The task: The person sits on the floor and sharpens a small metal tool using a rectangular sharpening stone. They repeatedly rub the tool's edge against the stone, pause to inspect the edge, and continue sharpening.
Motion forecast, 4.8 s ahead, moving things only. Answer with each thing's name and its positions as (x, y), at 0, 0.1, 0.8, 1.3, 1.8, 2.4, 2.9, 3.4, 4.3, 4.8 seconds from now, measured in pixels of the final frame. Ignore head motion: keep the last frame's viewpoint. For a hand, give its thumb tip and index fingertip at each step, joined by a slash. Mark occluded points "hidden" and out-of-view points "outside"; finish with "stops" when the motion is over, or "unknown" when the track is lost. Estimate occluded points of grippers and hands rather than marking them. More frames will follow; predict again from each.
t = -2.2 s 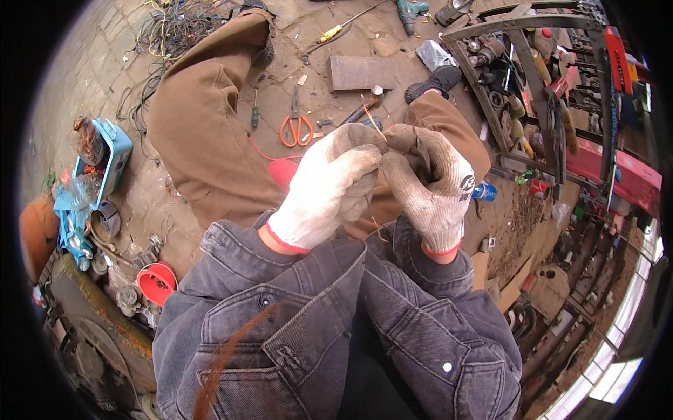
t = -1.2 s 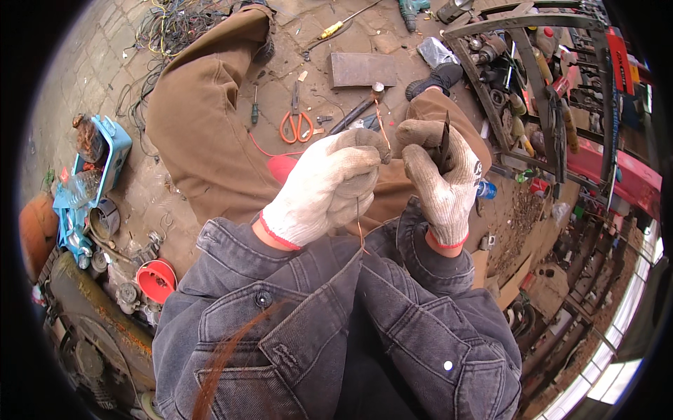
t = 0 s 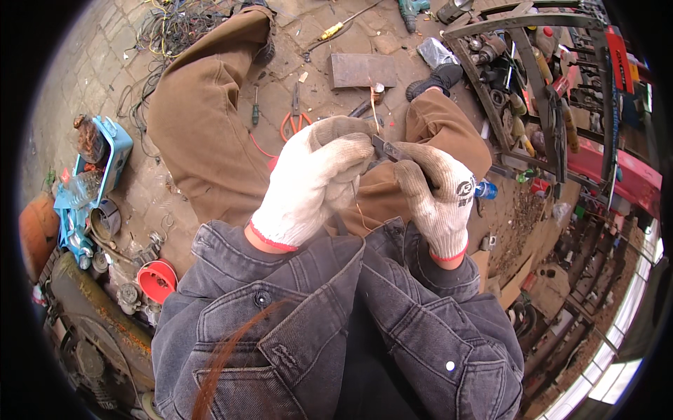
thin copper wire with dark insulation: (377, 128) (377, 128) (374, 124) (368, 121) (367, 122) (369, 124) (380, 133) (378, 130) (362, 124) (395, 149)
slim black utility knife: (391, 150) (391, 150) (388, 147) (383, 144) (381, 144) (382, 147) (406, 146) (391, 151) (380, 146) (431, 126)
left hand: (360, 141)/(363, 132) (360, 142)/(364, 132) (359, 138)/(367, 131) (359, 140)/(361, 130) (364, 148)/(361, 132) (362, 149)/(361, 132) (368, 153)/(371, 135) (367, 151)/(369, 133) (360, 154)/(357, 137) (381, 173)/(386, 157)
right hand: (398, 169)/(398, 152) (398, 169)/(398, 152) (393, 164)/(398, 149) (387, 160)/(391, 149) (388, 161)/(391, 147) (391, 164)/(392, 149) (412, 160)/(403, 152) (398, 167)/(398, 153) (387, 171)/(388, 156) (421, 138)/(409, 139)

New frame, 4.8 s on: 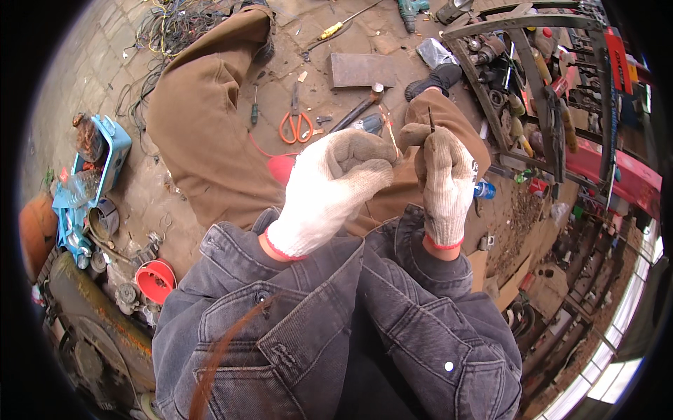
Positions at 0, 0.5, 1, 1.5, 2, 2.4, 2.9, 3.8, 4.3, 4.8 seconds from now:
thin copper wire with dark insulation: (396, 148) (391, 146) (381, 138) (378, 135) (371, 127) (394, 149) (385, 140) (385, 146) (386, 149) (380, 145)
slim black utility knife: (432, 125) (420, 152) (398, 159) (396, 156) (390, 152) (432, 122) (421, 135) (418, 149) (423, 136) (428, 135)
left hand: (383, 172)/(387, 156) (378, 163)/(382, 148) (369, 156)/(369, 137) (369, 157)/(368, 136) (367, 157)/(368, 139) (381, 166)/(386, 151) (374, 154)/(377, 149) (373, 160)/(394, 115) (370, 151)/(377, 129) (363, 154)/(372, 135)
right hand: (422, 137)/(410, 138) (408, 171)/(404, 152) (405, 177)/(406, 163) (404, 176)/(404, 164) (399, 180)/(396, 164) (414, 150)/(396, 139) (389, 164)/(383, 132) (395, 152)/(394, 138) (395, 161)/(387, 144) (398, 162)/(391, 146)

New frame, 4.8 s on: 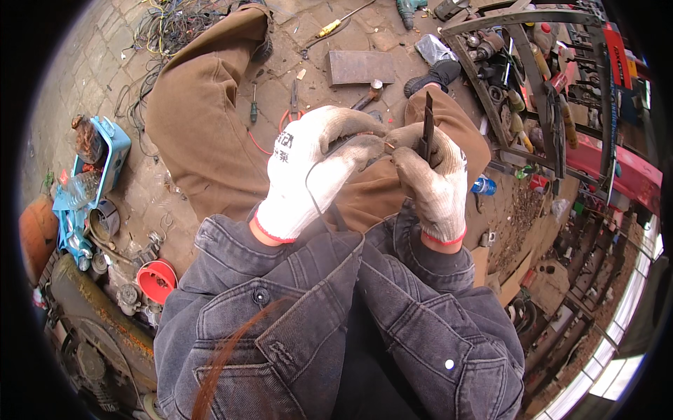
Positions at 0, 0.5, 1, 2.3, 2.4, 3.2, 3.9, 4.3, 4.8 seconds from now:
thin copper wire with dark insulation: (379, 141) (367, 164) (369, 158) (387, 134) (387, 134) (403, 146) (382, 129) (395, 135) (397, 143)
slim black utility knife: (427, 130) (447, 137) (451, 126) (434, 115) (434, 115) (463, 123) (490, 114) (453, 125) (453, 131)
left hand: (362, 149)/(370, 130) (378, 170)/(386, 154) (389, 169)/(387, 149) (375, 146)/(381, 119) (370, 146)/(376, 126) (384, 149)/(396, 139) (367, 132)/(382, 128) (362, 142)/(373, 127) (366, 145)/(383, 126)
right hand: (397, 157)/(390, 142) (404, 157)/(393, 140) (414, 140)/(397, 140) (405, 123)/(395, 125) (409, 123)/(396, 127) (431, 144)/(423, 149) (475, 115)/(455, 132) (419, 147)/(393, 139) (414, 161)/(401, 160)

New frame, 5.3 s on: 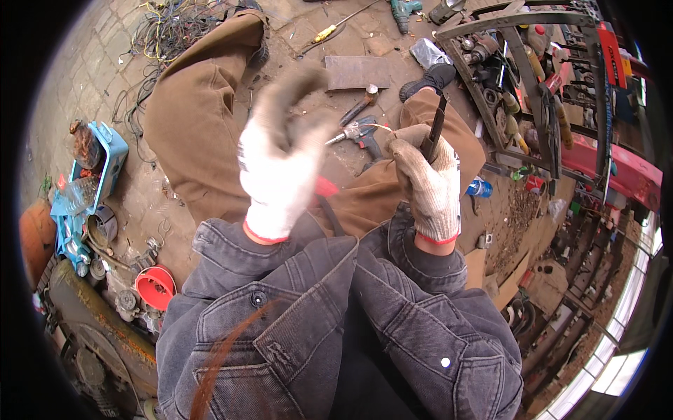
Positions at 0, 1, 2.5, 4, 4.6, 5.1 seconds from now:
thin copper wire with dark insulation: (385, 128) (346, 122) hidden hidden hidden hidden
slim black utility knife: (435, 129) (377, 112) (342, 74) (332, 77) stops
left hand: (326, 118)/(309, 73) (340, 116)/(342, 112) (325, 70)/(321, 66) (324, 68)/(311, 63) (320, 65)/(323, 69) (321, 67)/(322, 69)
right hand: (393, 146)/(391, 141) (360, 122)/(348, 135) (346, 76)/(345, 79) (335, 80)/(336, 80) stops

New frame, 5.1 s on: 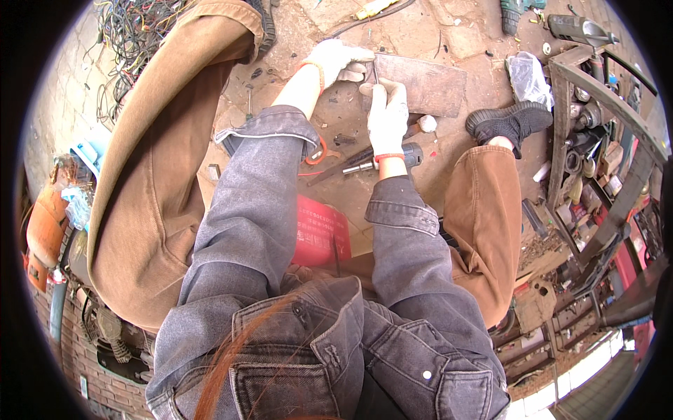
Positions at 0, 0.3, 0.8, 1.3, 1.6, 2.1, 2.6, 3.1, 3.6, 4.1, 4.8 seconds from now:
left hand: (365, 53)/(369, 55) (370, 54)/(368, 56) stops

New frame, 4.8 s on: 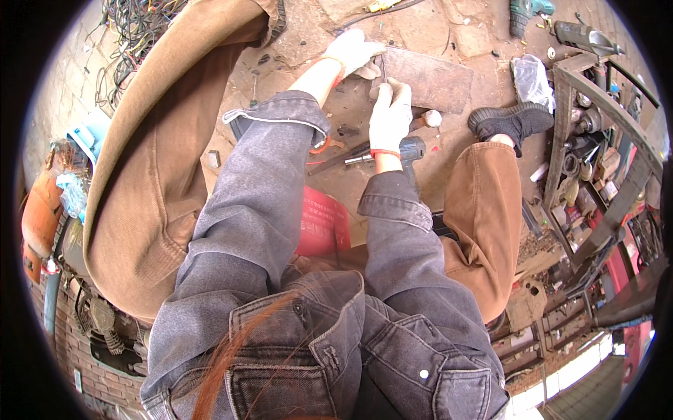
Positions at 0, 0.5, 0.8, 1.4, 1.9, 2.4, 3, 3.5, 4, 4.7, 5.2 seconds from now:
slim black utility knife: (384, 71) (382, 71) (381, 71) (378, 84) (381, 75) stops
right hand: (386, 85)/(389, 80) (383, 84)/(384, 81) (381, 84)/(384, 81) (378, 97)/(379, 92) (381, 88)/(380, 83) (381, 87)/(379, 83) (380, 85)/(379, 83) (379, 87)/(379, 83) stops

